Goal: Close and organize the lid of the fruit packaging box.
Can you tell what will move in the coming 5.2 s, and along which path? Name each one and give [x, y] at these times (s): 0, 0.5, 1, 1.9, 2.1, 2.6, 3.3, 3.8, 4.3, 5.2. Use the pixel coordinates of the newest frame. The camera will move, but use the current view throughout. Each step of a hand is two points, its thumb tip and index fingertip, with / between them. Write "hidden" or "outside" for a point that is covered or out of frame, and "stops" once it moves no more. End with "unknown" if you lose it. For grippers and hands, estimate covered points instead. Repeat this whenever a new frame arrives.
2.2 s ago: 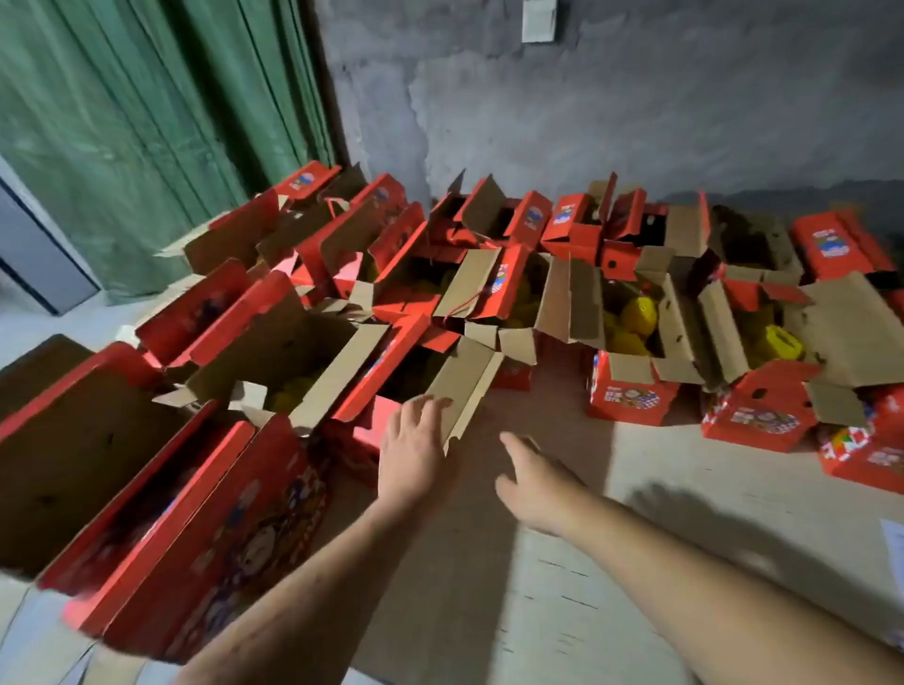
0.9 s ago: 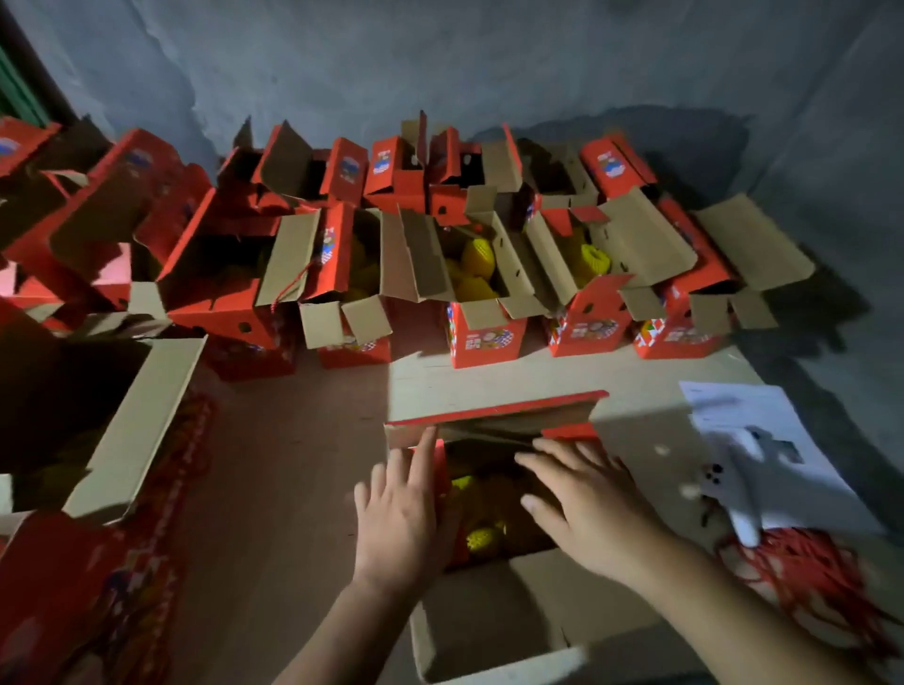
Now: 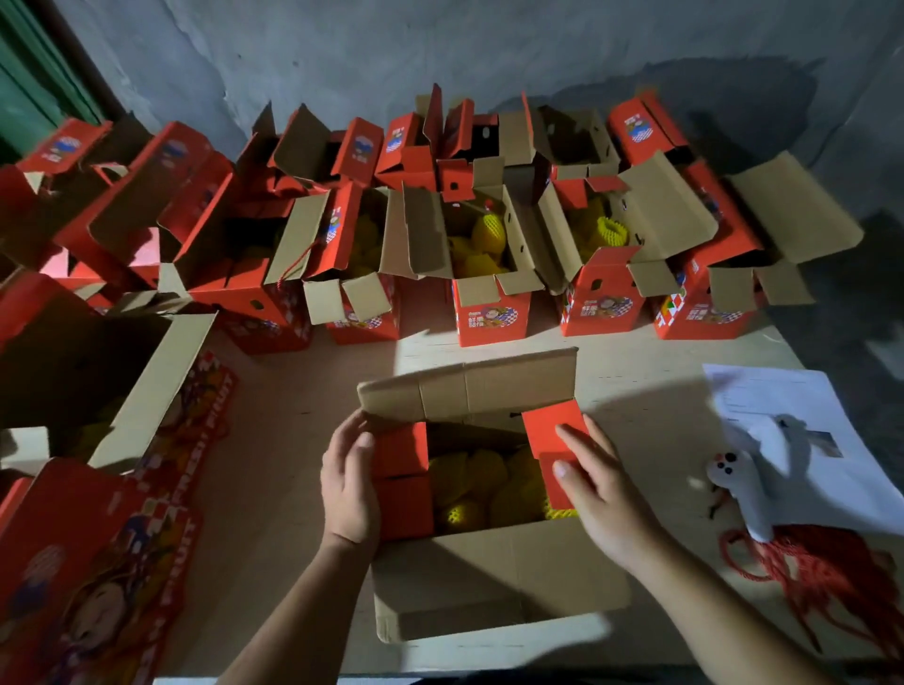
red fruit gift box with rope handles: [487, 494] [490, 498] [487, 484] [483, 477] [482, 475] [482, 474] [481, 480] [484, 479] [484, 480] [479, 461]
left hand: [366, 435]/[373, 412] [396, 415]/[395, 390] [468, 466]/[489, 404] [472, 542]/[436, 470] [475, 540]/[427, 471] [480, 549]/[445, 454] [482, 544]/[449, 441] [483, 541]/[453, 445] [470, 536]/[442, 481] [404, 408]/[382, 397]
right hand: [558, 460]/[554, 420] [608, 543]/[609, 450] [576, 526]/[594, 430] [510, 537]/[547, 460] [510, 527]/[539, 423] [508, 525]/[532, 412] [515, 495]/[530, 413] [527, 492]/[533, 435] [515, 508]/[526, 471] [496, 396]/[489, 395]

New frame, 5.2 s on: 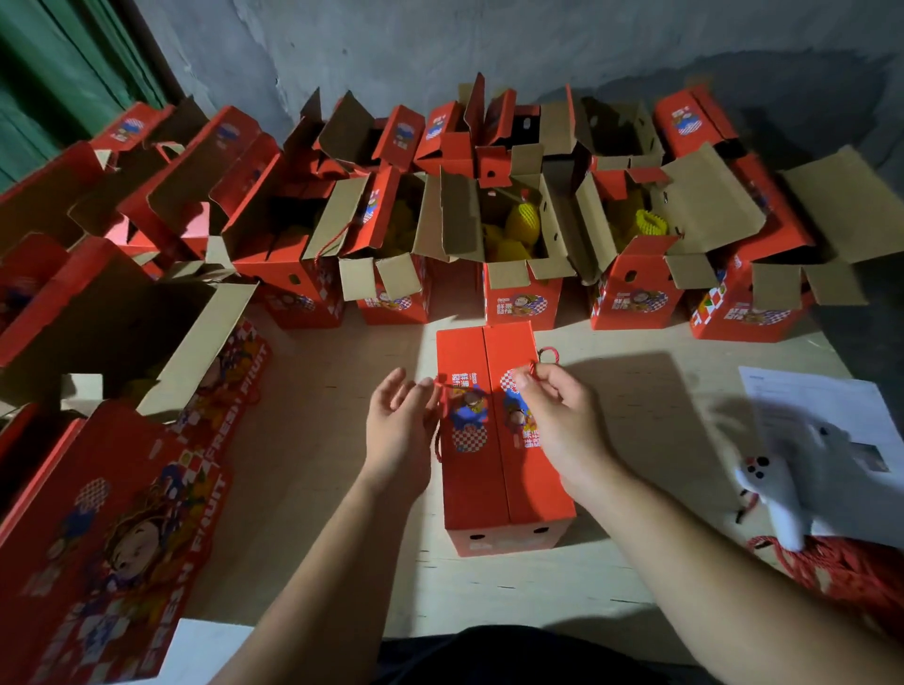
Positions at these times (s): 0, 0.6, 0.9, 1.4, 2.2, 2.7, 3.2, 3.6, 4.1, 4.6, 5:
red fruit gift box with rope handles: [499, 438] [497, 432] [498, 434] [513, 419] [556, 386] [552, 413] [559, 412] [547, 419] [532, 411] [535, 411] [541, 404]
left hand: [428, 382]/[408, 371] [437, 404]/[436, 413] [442, 423]/[451, 429] [384, 308]/[404, 320] [418, 364]/[426, 347] [533, 431]/[525, 387] [535, 399]/[530, 356] [555, 427]/[539, 370] [478, 412]/[486, 432] [501, 325]/[513, 351] [535, 300]/[543, 324]
right hand: [520, 373]/[513, 373] [470, 438]/[466, 437] [463, 444]/[467, 442] [499, 282]/[507, 312] [510, 233]/[540, 280] [548, 446]/[575, 405] [500, 417]/[522, 357] [594, 393]/[623, 349] [617, 407]/[622, 478] [560, 375]/[566, 381] [548, 305]/[540, 329]

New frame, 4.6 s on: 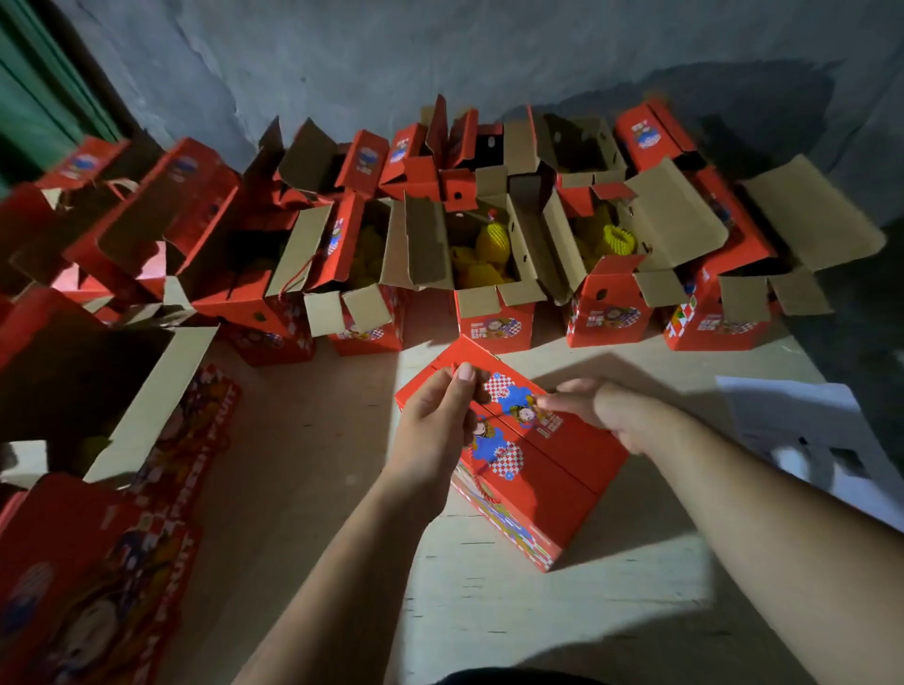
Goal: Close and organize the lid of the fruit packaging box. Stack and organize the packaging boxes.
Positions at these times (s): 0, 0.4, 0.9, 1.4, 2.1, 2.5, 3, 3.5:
red fruit gift box with rope handles: [511, 449] [513, 452] [609, 394] [617, 410] [535, 391] [531, 390] [531, 384] [531, 380]
left hand: [468, 368]/[483, 392] [500, 342]/[510, 365] [540, 411]/[522, 398] [531, 352]/[483, 351] [478, 367]/[442, 341] [481, 367]/[438, 339] stops
right hand: [536, 406]/[544, 410] [515, 344]/[508, 370] [625, 281]/[613, 313] [643, 384]/[679, 351] [537, 314]/[544, 321] [498, 283]/[516, 302] [527, 265]/[522, 292] [510, 281]/[509, 300]

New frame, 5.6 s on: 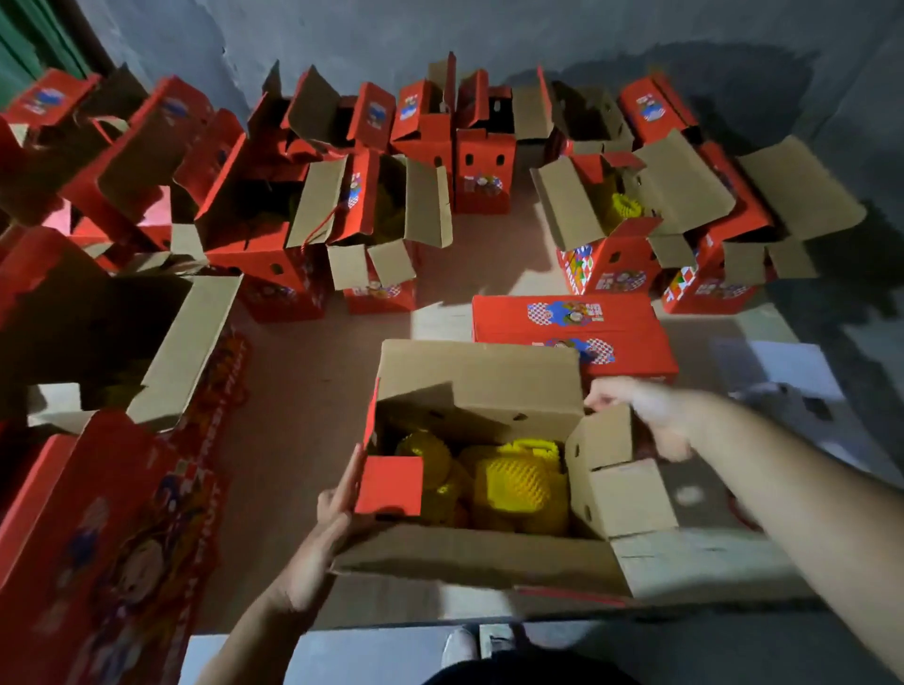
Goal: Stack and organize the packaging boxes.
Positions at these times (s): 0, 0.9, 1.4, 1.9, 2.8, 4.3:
red fruit gift box with rope handles: [494, 473] [469, 486] [469, 481] [474, 477] [476, 488] [470, 482]
left hand: [417, 487]/[356, 439] [379, 470]/[391, 434] [364, 449]/[396, 428] [410, 471]/[375, 419] [447, 505]/[417, 442] [458, 450]/[452, 386]
right hand: [589, 419]/[593, 434] [603, 508]/[580, 455] [558, 533]/[568, 454] [577, 474]/[598, 440] [537, 406]/[540, 417] [525, 448]/[534, 390]

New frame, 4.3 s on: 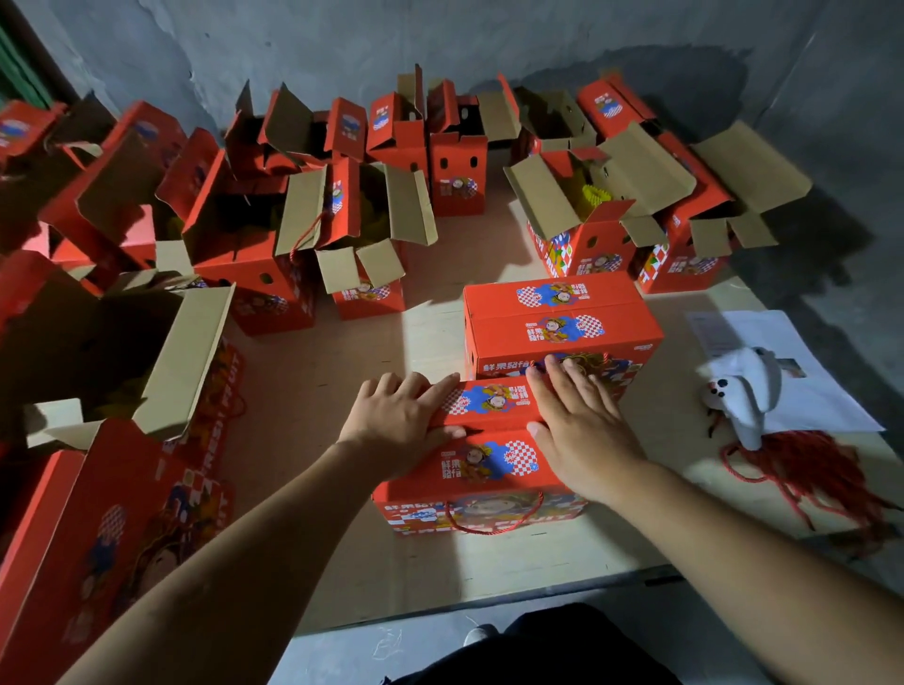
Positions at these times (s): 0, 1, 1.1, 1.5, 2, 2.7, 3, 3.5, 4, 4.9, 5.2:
red fruit gift box with rope handles: [483, 452] [484, 455] [484, 453] [486, 447] [481, 448] [480, 451] [483, 459] [477, 454] [470, 465] [482, 484] [480, 481]
left hand: [466, 428]/[454, 371] [490, 481]/[461, 387] [494, 500]/[465, 393] [489, 492]/[468, 412] [463, 501]/[457, 418] [444, 479]/[453, 503] [438, 384]/[458, 392] [354, 351]/[357, 344] [361, 438]/[362, 426] [384, 440]/[375, 459] [416, 452]/[388, 454]
right hand: [529, 421]/[533, 365] [497, 435]/[511, 362] [497, 454]/[512, 384] [514, 513]/[519, 438] [511, 486]/[519, 394] [520, 395]/[551, 420] [501, 383]/[500, 389] [482, 298]/[489, 336] [442, 331]/[459, 383] [540, 435]/[561, 435] [552, 439]/[560, 436]

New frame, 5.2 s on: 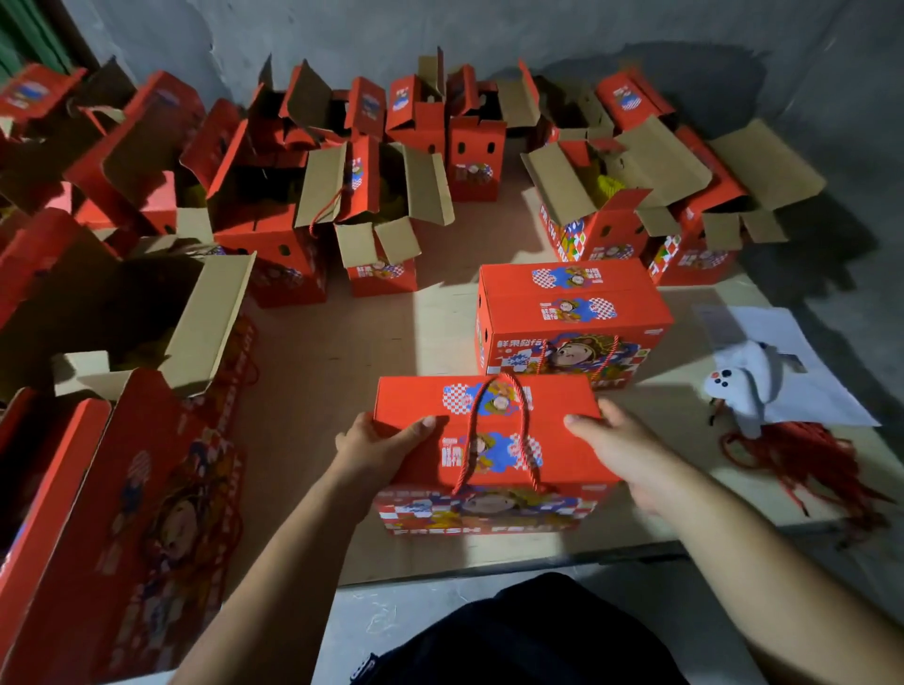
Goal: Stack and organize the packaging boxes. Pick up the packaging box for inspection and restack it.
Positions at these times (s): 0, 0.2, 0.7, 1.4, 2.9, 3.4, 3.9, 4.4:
red fruit gift box with rope handles: [492, 449] [504, 429] [510, 447] [514, 452] [578, 247] [548, 238] [540, 249] [540, 249]
red fruit gift box with rope handles: [705, 210] [705, 210] [705, 210] [705, 210] [705, 210] [705, 210] [701, 203] [733, 222]
left hand: [434, 416]/[402, 421] [436, 411]/[413, 410] [394, 416]/[428, 419] [415, 412]/[435, 418] [542, 184]/[556, 205] [798, 166]/[769, 139] [825, 212]/[810, 200] [744, 239]/[722, 230]
right hand: [564, 411]/[570, 410] [607, 375]/[606, 365] [614, 431]/[603, 428] [488, 528]/[480, 534] [731, 164]/[743, 138] [746, 193]/[731, 196] [735, 237]/[729, 216] [776, 241]/[794, 242]

